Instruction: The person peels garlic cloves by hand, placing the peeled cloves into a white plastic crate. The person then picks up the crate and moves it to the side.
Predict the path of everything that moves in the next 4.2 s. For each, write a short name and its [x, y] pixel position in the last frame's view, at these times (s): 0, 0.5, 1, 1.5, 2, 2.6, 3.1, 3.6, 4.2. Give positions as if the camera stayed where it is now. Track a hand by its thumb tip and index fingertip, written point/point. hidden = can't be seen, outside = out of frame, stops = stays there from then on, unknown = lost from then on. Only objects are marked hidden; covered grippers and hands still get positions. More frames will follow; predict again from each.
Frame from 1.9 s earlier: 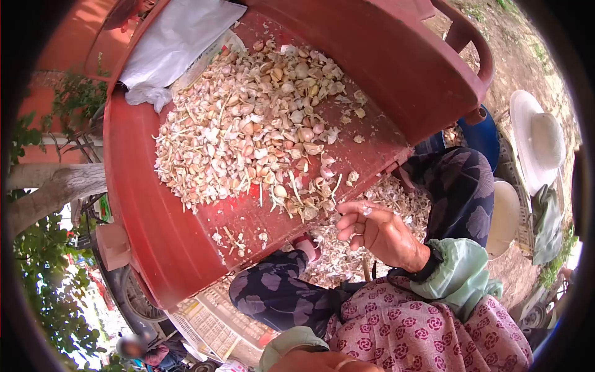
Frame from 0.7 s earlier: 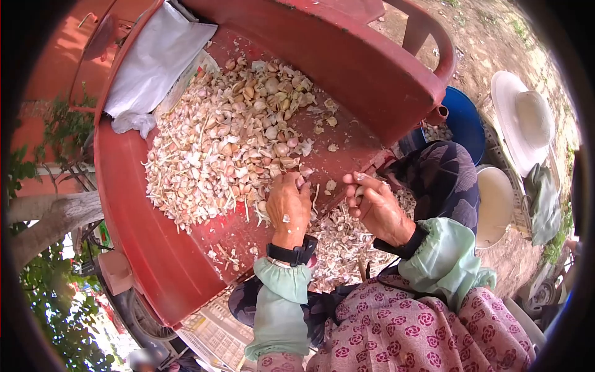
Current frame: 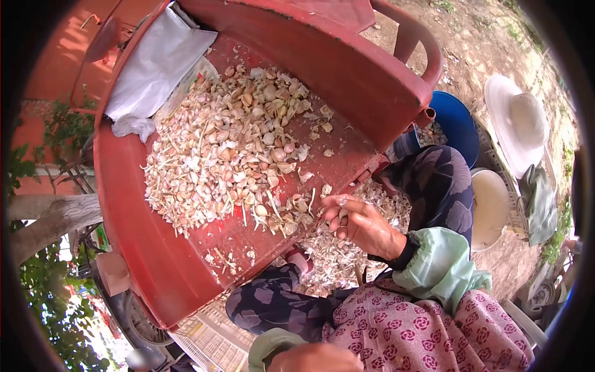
handful of garlic cloves: [343, 215] [346, 204] [352, 197] hidden hidden [355, 244] [349, 288] [346, 224] [343, 185]
pinkish garlic clove: [305, 176] [305, 176] [302, 181] [345, 277] hidden hidden hidden hidden hidden
left hand: [363, 341]/[362, 342] [363, 297]/[368, 293] [307, 175]/[301, 171] [336, 284]/[324, 280] [286, 173]/[283, 160] [280, 201]/[278, 185] outside unknown
right hand: [354, 213]/[327, 202] [357, 179]/[328, 187] [345, 209]/[335, 186] [339, 295]/[322, 260] [385, 336]/[365, 332] [342, 249]/[333, 246] [335, 304]/[318, 290] unknown

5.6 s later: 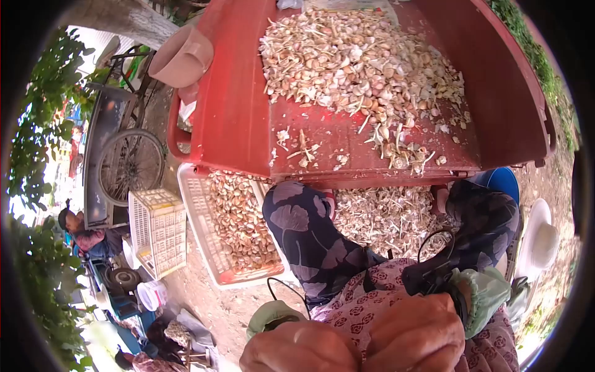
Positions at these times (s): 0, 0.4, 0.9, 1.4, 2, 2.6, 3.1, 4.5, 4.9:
left hand: [331, 348]/[316, 330] [198, 344]/[186, 335] [196, 235]/[190, 229] [398, 132]/[398, 126] [430, 125]/[433, 119] [451, 126]/[450, 120] [524, 171]/[523, 168] [433, 115]/[434, 109] [436, 119]/[440, 113]
right hand: outside outside [213, 262]/[202, 232] [396, 194]/[394, 175] [456, 153]/[441, 140] [467, 149]/[454, 142] [470, 154]/[463, 148] stops

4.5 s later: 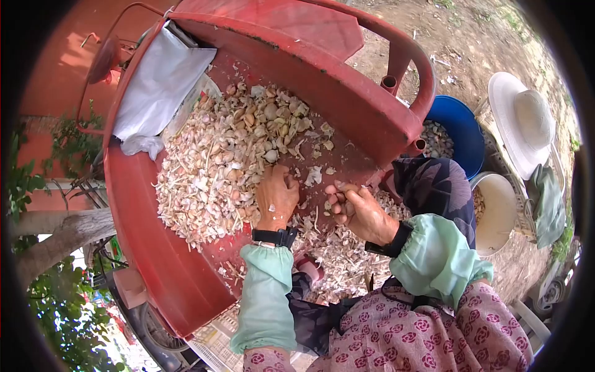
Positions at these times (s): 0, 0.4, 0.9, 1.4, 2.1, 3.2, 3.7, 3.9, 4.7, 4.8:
left hand: [287, 177]/[284, 170] [289, 182]/[288, 173] [315, 195]/[311, 185] [273, 182]/[269, 177] [280, 171]/[273, 163] outside outside/[190, 369] outside/[176, 362] [121, 290]/[121, 287] [127, 282]/[126, 279]
right hand: [341, 187]/[329, 191] [340, 185]/[328, 190] [327, 206]/[320, 198] [359, 353]/[318, 353] [371, 354]/[336, 360] outside outside/[218, 369] [262, 358]/[247, 354] [305, 306]/[288, 298] [313, 299]/[298, 290]

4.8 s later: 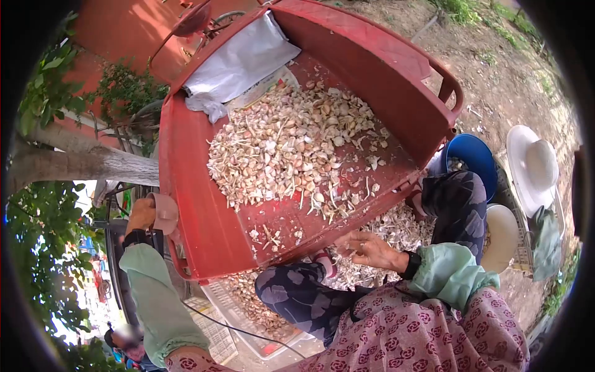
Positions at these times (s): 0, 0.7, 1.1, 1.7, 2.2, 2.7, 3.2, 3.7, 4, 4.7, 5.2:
garlic piece with stem: hidden hidden [347, 182] [359, 199] [351, 199] [355, 205] [347, 217] [326, 187] [329, 174] stops
yellowish garlic clove: hidden [320, 195] [320, 195] [320, 195] [320, 195] [320, 195] [320, 195] [320, 195] [320, 195] [315, 193] [442, 167]
handful of garlic cloves: hidden hidden hidden hidden hidden hidden hidden [358, 192] [372, 196] [373, 206] [375, 205]
left hand: [158, 209]/[157, 207] [282, 192]/[282, 187] [345, 185]/[343, 180] [357, 208]/[352, 196] [346, 201]/[348, 199] [353, 213]/[349, 204] [353, 246]/[348, 239] [320, 195]/[321, 185] [317, 198]/[318, 187] [314, 195]/[315, 184] [437, 178]/[435, 159]
right hand: [350, 259]/[339, 248] [353, 217]/[344, 210] [369, 192]/[361, 181] [364, 217]/[357, 197] [359, 202]/[352, 200] [363, 219]/[355, 203] [369, 259]/[366, 250] [363, 187]/[350, 186] [373, 187]/[362, 188] [374, 200]/[363, 198] [383, 195]/[373, 192]

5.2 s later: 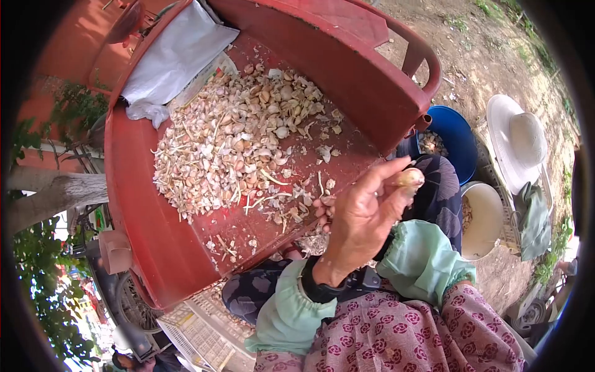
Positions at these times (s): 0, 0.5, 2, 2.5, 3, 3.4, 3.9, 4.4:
handful of garlic cloves: [328, 212] [335, 207] hidden [374, 313] [323, 216] [316, 201] [344, 172] [336, 174]
pale garlic clove: hidden hidden [289, 151] [263, 197] [265, 214] hidden hidden hidden
left hand: [402, 194]/[399, 164] [280, 157]/[273, 150] [291, 154]/[286, 151] [265, 201]/[256, 192] [270, 222]/[262, 210] [272, 214]/[270, 207] [298, 193]/[295, 184] [317, 169]/[315, 160]
right hand: [336, 199]/[325, 195] [334, 200]/[325, 193] outside [390, 326]/[358, 344] [326, 208]/[304, 215] [317, 184]/[304, 193] [345, 158]/[332, 161] [352, 163]/[331, 162]

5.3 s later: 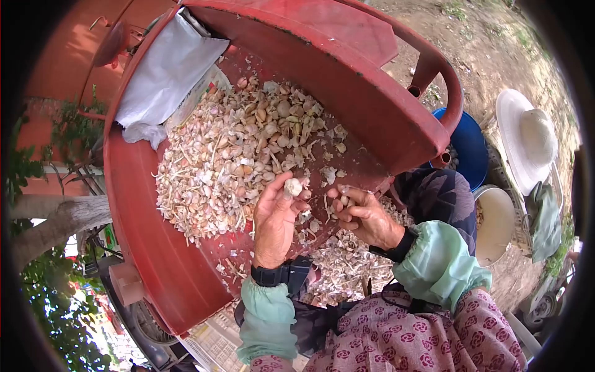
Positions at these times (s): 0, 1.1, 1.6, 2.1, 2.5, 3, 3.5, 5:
handful of garlic cloves: [344, 202] hidden [260, 319] hidden hidden hidden hidden hidden
small white garlic bulb: [293, 187] hidden outside outside [241, 363] [235, 371] [247, 366] hidden

